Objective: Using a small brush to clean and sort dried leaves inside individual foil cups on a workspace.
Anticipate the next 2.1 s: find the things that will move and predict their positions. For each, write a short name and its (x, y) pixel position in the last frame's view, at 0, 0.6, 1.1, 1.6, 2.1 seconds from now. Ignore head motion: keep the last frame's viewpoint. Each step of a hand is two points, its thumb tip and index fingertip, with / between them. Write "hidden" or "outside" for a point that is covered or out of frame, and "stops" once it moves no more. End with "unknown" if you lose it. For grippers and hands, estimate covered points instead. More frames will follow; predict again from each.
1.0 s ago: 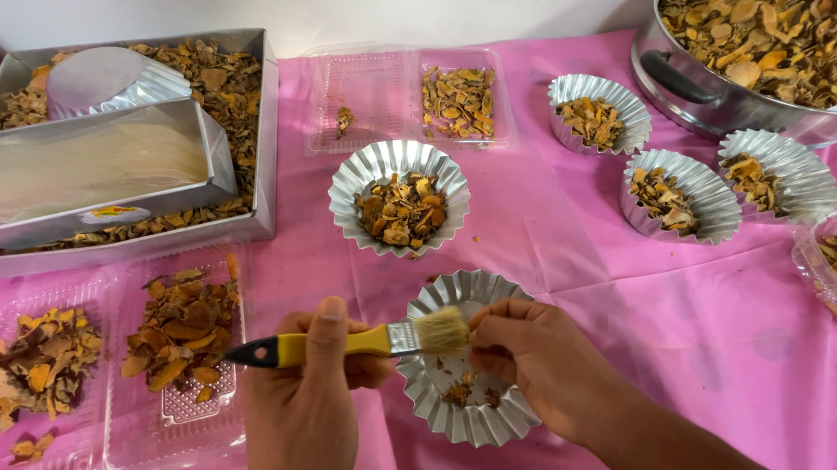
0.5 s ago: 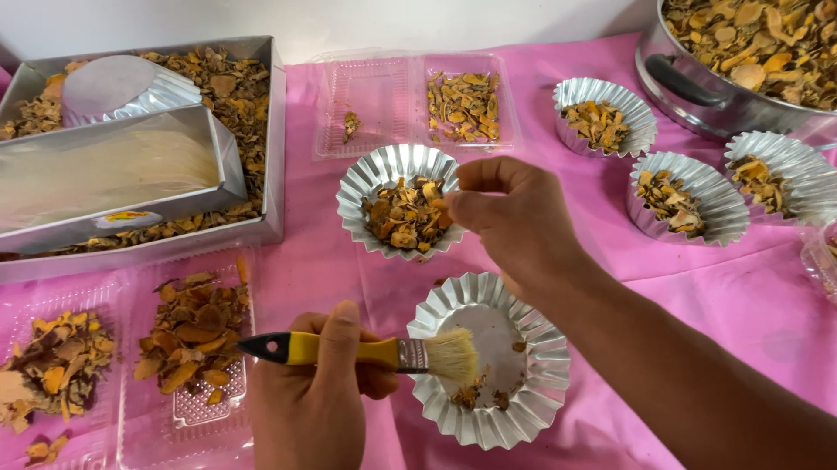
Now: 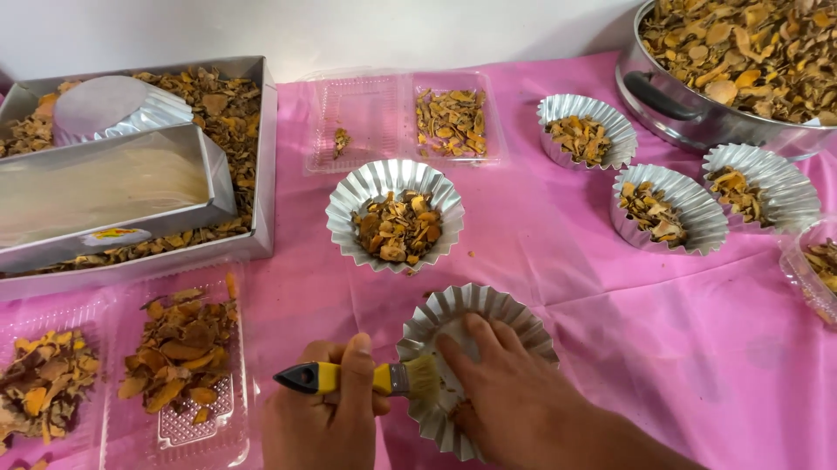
small yellow-handled brush: (366, 379) (369, 381) (375, 389) (373, 388) (344, 372)
left hand: (357, 342)/(372, 366) (362, 344)/(373, 375) (369, 351)/(377, 383) (368, 351)/(377, 378) (321, 332)/(349, 363)
right hand: (460, 414)/(436, 337) (471, 433)/(447, 414) (488, 428)/(483, 422) (500, 422)/(493, 413) (482, 388)/(475, 375)

